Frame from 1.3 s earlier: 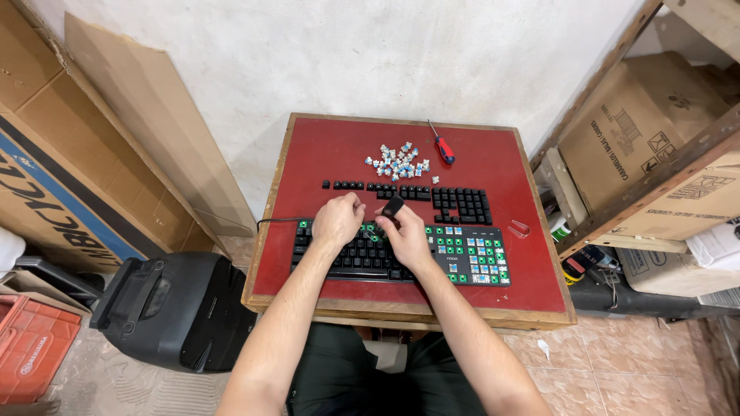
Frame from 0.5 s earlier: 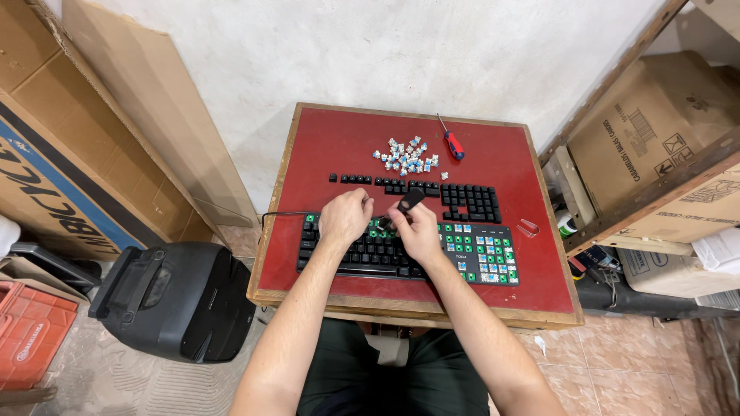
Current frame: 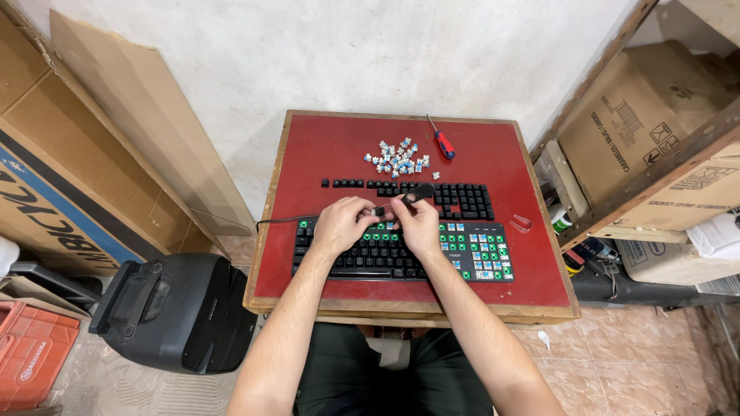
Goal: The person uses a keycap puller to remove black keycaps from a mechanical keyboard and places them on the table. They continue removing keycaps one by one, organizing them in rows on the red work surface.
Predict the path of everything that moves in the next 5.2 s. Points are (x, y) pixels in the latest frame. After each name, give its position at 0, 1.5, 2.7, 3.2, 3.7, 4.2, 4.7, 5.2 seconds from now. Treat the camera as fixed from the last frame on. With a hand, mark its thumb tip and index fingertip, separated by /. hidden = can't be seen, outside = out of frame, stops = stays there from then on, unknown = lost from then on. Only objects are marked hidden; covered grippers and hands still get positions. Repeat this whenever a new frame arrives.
black keycap: (379, 211) (386, 216) (365, 199) (369, 193) stops
left hand: (376, 219)/(373, 209) (389, 228)/(390, 205) (367, 207)/(366, 197) (369, 198)/(366, 191) (370, 197)/(370, 193) (370, 196)/(369, 192) (352, 206)/(349, 206) (346, 207)/(344, 210)
right hand: (393, 199)/(390, 198) (400, 195)/(396, 199) (405, 193)/(405, 201) (405, 195)/(405, 202) (405, 194)/(405, 202) (403, 195)/(403, 202) (397, 198)/(398, 203) (382, 207)/(386, 210)

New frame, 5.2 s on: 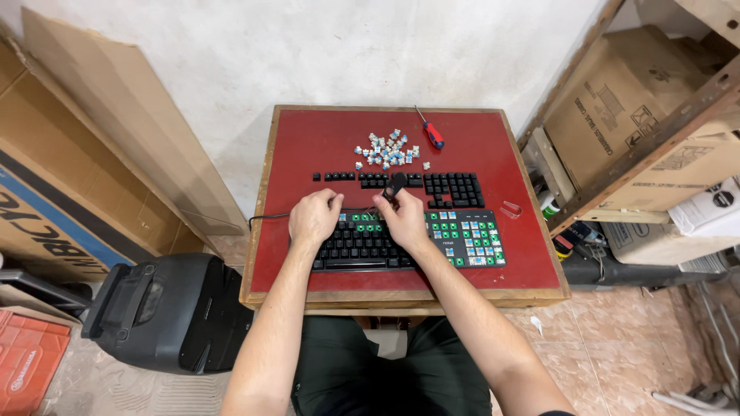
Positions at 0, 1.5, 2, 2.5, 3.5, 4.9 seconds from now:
black wire keycap puller: (393, 188) (391, 193) (387, 195) (406, 182) (406, 181) (342, 209)
black keycap: hidden (348, 207) (345, 204) (340, 195) (354, 182) hidden
left hand: (339, 198)/(337, 201) (352, 216)/(349, 204) (350, 212)/(343, 204) (342, 205)/(340, 193) (354, 187)/(352, 178) (335, 199)/(334, 203)
right hand: (375, 196)/(379, 199) (366, 192)/(366, 196) (366, 194)/(365, 197) (390, 185)/(386, 194) (390, 184)/(386, 194) (335, 221)/(343, 216)

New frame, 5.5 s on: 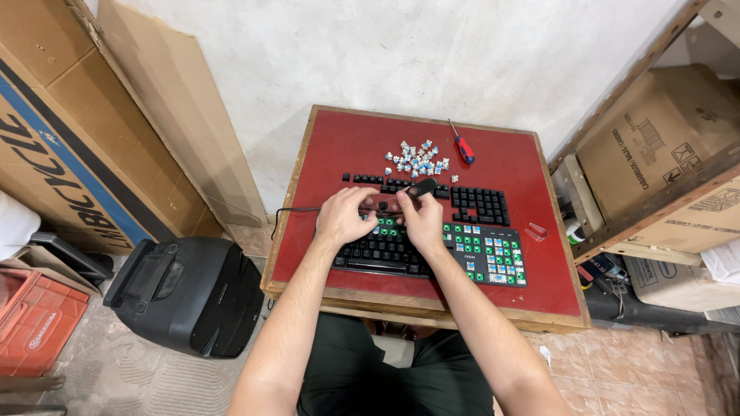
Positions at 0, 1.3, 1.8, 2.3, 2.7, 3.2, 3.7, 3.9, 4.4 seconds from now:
black wire keycap puller: (419, 190) (429, 192) (429, 193) (428, 192) (404, 198) (360, 209) (391, 191) (408, 189) (425, 190)
black keycap: (383, 206) (372, 186) stops
black keycap: hidden hidden hidden hidden hidden hidden (368, 214) (379, 211) (384, 209)
left hand: (373, 215)/(377, 194) (370, 193)/(370, 183) (372, 191)/(374, 188) (374, 193)/(372, 187) (355, 200)/(352, 201) (352, 197)/(350, 201) (353, 198)/(349, 201) (354, 200)/(352, 201) (379, 220)/(382, 199)
right hand: (400, 193)/(398, 194) (410, 193)/(407, 201) (409, 193)/(406, 201) (408, 194)/(406, 202) (387, 203)/(387, 208) (353, 221)/(360, 214) (374, 198)/(378, 201) (391, 195)/(392, 199) (406, 189)/(404, 196)

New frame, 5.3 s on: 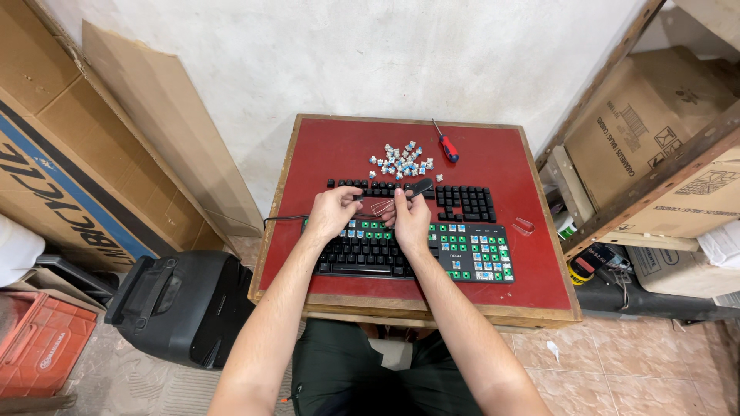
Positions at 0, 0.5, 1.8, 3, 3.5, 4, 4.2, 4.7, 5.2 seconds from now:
black wire keycap puller: (415, 188) (416, 189) (416, 189) (373, 212) (373, 211) (376, 207) (382, 206) (398, 186) (405, 197)
left hand: (357, 206)/(362, 190) (354, 202)/(347, 196) (353, 196)/(354, 193) (334, 187)/(345, 198) (325, 181)/(341, 192) (375, 174)/(385, 175) (382, 181)/(388, 177) (366, 221)/(366, 204) (368, 223)/(370, 211)
right hand: (400, 189)/(396, 199) (400, 190)/(396, 199) (399, 191)/(396, 199) (371, 199)/(367, 210) (369, 200)/(366, 211) (361, 208)/(365, 200) (365, 209)/(370, 206) (383, 193)/(385, 195) (388, 198)/(391, 195)

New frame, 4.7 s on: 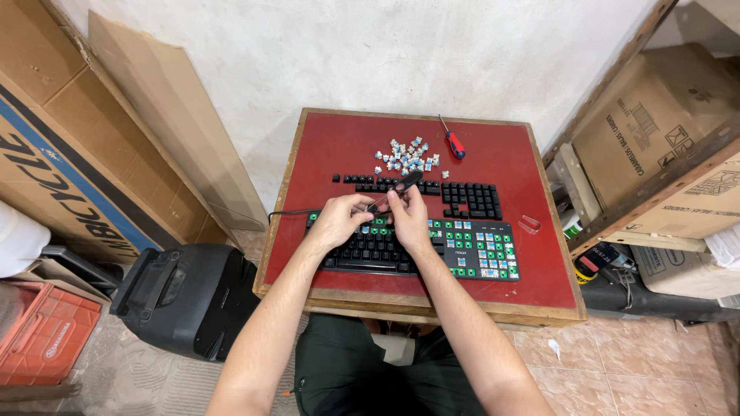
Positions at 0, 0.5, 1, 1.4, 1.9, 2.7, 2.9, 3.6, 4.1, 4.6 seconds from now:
black wire keycap puller: (406, 183) (412, 194) (392, 204) (400, 201) (429, 192) (416, 197) (407, 198) (408, 198) (413, 198) (427, 189)
black keycap: (372, 208) (375, 212) (370, 209) (379, 200) (380, 184) (403, 190) (394, 198) (347, 192) stops
left hand: (372, 217)/(373, 201) (374, 219)/(376, 207) (371, 212)/(374, 198) (377, 207)/(381, 201) (380, 189)/(375, 182) (403, 184)/(401, 179) (390, 199)/(393, 191) (347, 200)/(348, 189) (349, 192)/(352, 188) (349, 191)/(352, 184)
right hand: (390, 190)/(392, 191) (395, 195)/(398, 192) (371, 206)/(375, 202) (382, 196)/(383, 202) (414, 184)/(407, 194) (391, 196)/(400, 196) (386, 202)/(393, 200) (384, 200)/(394, 199) (395, 192)/(397, 197) (423, 189)/(410, 187)

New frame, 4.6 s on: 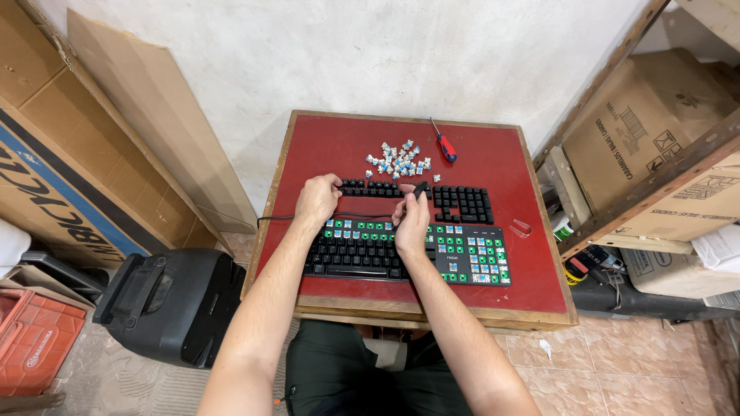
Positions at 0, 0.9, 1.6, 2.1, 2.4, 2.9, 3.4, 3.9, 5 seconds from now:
black wire keycap puller: (417, 192) (344, 199) (323, 214) (394, 187) (405, 189) (414, 186) (377, 189) (401, 181) (397, 184)
black keycap: hidden hidden hidden (358, 213) (363, 213) (356, 208) (367, 205) (355, 186) (359, 195)
left hand: (339, 194)/(342, 186) (306, 207)/(312, 205) (307, 208)/(312, 205) (311, 207)/(315, 205) (351, 219)/(348, 201) (359, 216)/(356, 205) (366, 210)/(364, 202) (356, 192)/(351, 185) (364, 197)/(368, 189)
right hand: (412, 192)/(400, 189) (330, 207)/(336, 204) (316, 222)/(324, 221) (375, 197)/(379, 196) (384, 195)/(384, 197) (396, 195)/(392, 201) (367, 202)/(369, 204) (390, 194)/(386, 207) (385, 195)/(382, 199)

